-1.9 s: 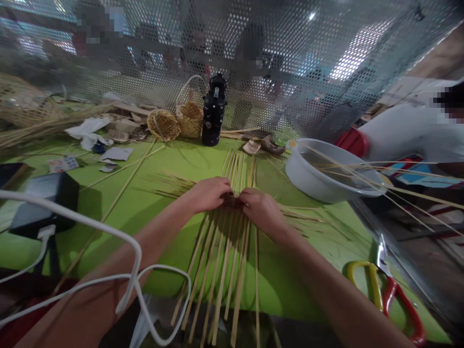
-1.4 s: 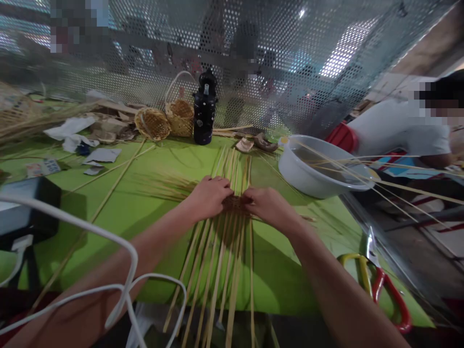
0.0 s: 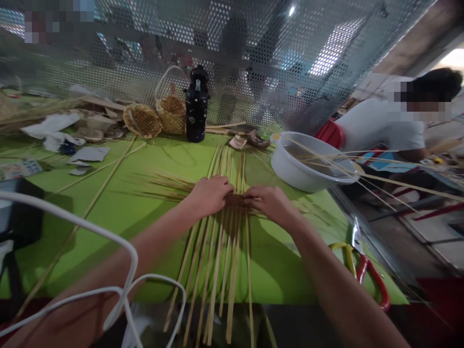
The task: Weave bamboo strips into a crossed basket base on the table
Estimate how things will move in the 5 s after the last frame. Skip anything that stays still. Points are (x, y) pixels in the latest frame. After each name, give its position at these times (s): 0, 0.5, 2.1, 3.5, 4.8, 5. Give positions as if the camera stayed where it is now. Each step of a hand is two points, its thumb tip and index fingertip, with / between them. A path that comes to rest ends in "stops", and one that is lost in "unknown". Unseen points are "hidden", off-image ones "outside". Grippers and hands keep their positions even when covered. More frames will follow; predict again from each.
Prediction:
woven bamboo strip basket base: (233, 202) (232, 202) (232, 203) (224, 201) (216, 197) (214, 197)
left hand: (224, 197)/(230, 194) (221, 202)/(229, 195) (221, 200)/(226, 200) (213, 198)/(220, 198) (204, 197)/(213, 197) (198, 196)/(214, 194)
right hand: (247, 199)/(243, 203) (247, 205)/(245, 207) (249, 203)/(244, 204) (235, 200)/(233, 203) (222, 198)/(222, 198) (224, 198)/(222, 198)

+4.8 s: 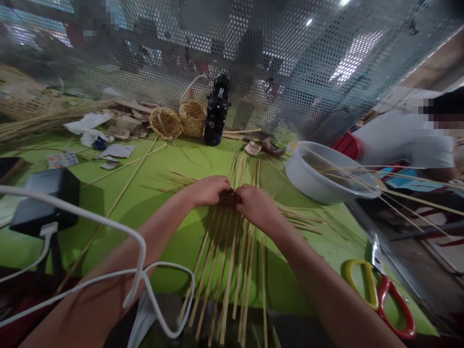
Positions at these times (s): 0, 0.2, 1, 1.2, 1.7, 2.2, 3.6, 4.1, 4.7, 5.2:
woven bamboo strip basket base: (231, 200) (230, 200) (230, 200) (230, 202) (229, 202) (230, 201) (236, 200) (242, 203) (246, 204) (241, 194)
left hand: (220, 199)/(229, 199) (215, 197)/(229, 197) (220, 201)/(229, 202) (218, 202)/(231, 204) (216, 202)/(230, 208) (217, 201)/(229, 204) (227, 198)/(234, 196) (232, 202)/(241, 197) (237, 201)/(243, 200) (231, 198)/(236, 194)
right hand: (238, 201)/(237, 201) (239, 202)/(237, 202) (235, 201)/(235, 200) (238, 204)/(236, 204) (236, 204)/(236, 207) (239, 203)/(236, 206) (249, 203)/(243, 207) (256, 206)/(252, 207) (257, 206)/(253, 209) (255, 204)/(253, 204)

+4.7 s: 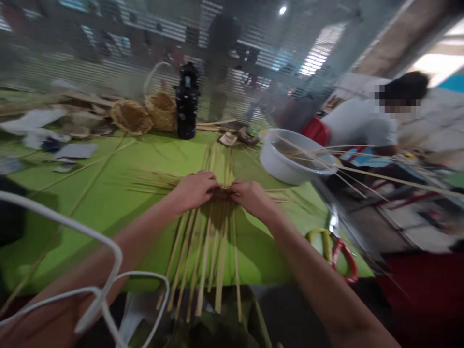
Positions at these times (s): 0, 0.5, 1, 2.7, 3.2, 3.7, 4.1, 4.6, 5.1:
woven bamboo strip basket base: (219, 194) (214, 186) (210, 191) (205, 177) (207, 178) (213, 181) (241, 143) (273, 107) (269, 98)
left hand: (210, 193)/(216, 191) (205, 191)/(211, 186) (192, 171)/(192, 166) (184, 163)/(184, 163) (189, 164)/(191, 163) (194, 165)/(197, 165) (138, 126)/(120, 92) (152, 140)/(149, 128) (161, 143)/(166, 138)
right hand: (229, 195)/(226, 198) (227, 194)/(226, 193) (238, 181)/(235, 182) (246, 175)/(239, 159) (236, 180)/(233, 164) (233, 178)/(232, 170) (260, 158)/(260, 161) (276, 137)/(275, 139) (270, 129)/(273, 133)

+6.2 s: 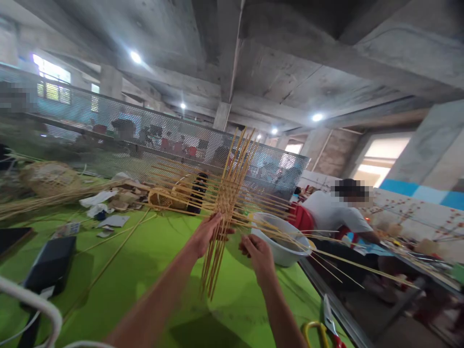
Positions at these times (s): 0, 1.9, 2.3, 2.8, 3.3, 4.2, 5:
woven bamboo strip basket base: (225, 206) (217, 280) (224, 275) stops
left hand: (225, 215)/(228, 218) outside (222, 268)/(225, 263) (217, 269)/(222, 273) (218, 267)/(219, 269) (215, 267)/(217, 271) (218, 270)/(223, 270)
right hand: (241, 233)/(239, 243) (259, 286)/(246, 268) (237, 264)/(230, 262) (234, 268)/(230, 270) stops

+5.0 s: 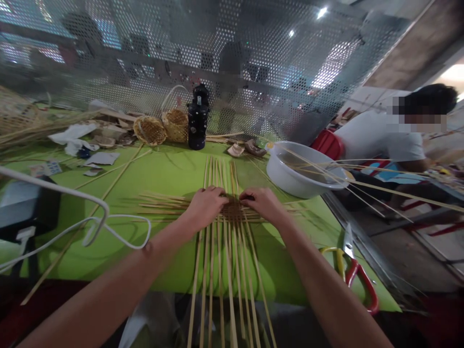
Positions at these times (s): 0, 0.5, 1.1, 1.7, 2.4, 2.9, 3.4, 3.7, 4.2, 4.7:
left hand: (222, 204)/(228, 203) (222, 205)/(228, 204) (222, 203)/(228, 202) (221, 202)/(227, 202) (223, 200)/(227, 202) (219, 200)/(224, 198) (212, 200)/(221, 201) (213, 200)/(221, 202) (210, 199)/(219, 200) (209, 198)/(217, 203)
right hand: (243, 201)/(239, 202) (242, 200)/(239, 203) (241, 201)/(240, 205) (243, 203)/(239, 205) (244, 200)/(243, 207) (240, 200)/(237, 201) (235, 199)/(233, 204) (235, 200)/(233, 205) (232, 201)/(230, 204) (231, 200)/(226, 204)

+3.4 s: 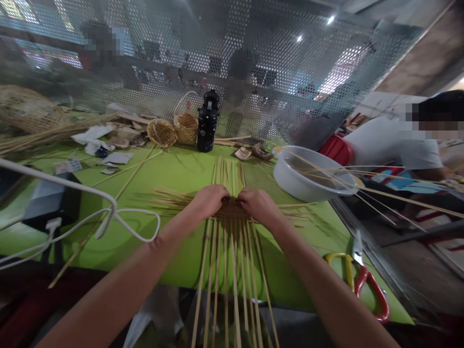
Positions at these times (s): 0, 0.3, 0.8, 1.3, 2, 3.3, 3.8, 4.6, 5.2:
woven bamboo strip basket base: (231, 208) (231, 208) (230, 207) (229, 207) (227, 208) (223, 204) stops
left hand: (220, 200)/(228, 202) (221, 200)/(228, 203) (217, 200)/(226, 201) (217, 198)/(224, 204) (216, 199)/(225, 198) (215, 193)/(219, 196) (214, 191)/(221, 192) (212, 194)/(222, 193) (212, 191)/(217, 195)
right hand: (243, 201)/(240, 205) (242, 202)/(240, 206) (240, 202)/(237, 205) (239, 201)/(234, 206) (237, 201)/(233, 205) (235, 195)/(229, 200) stops

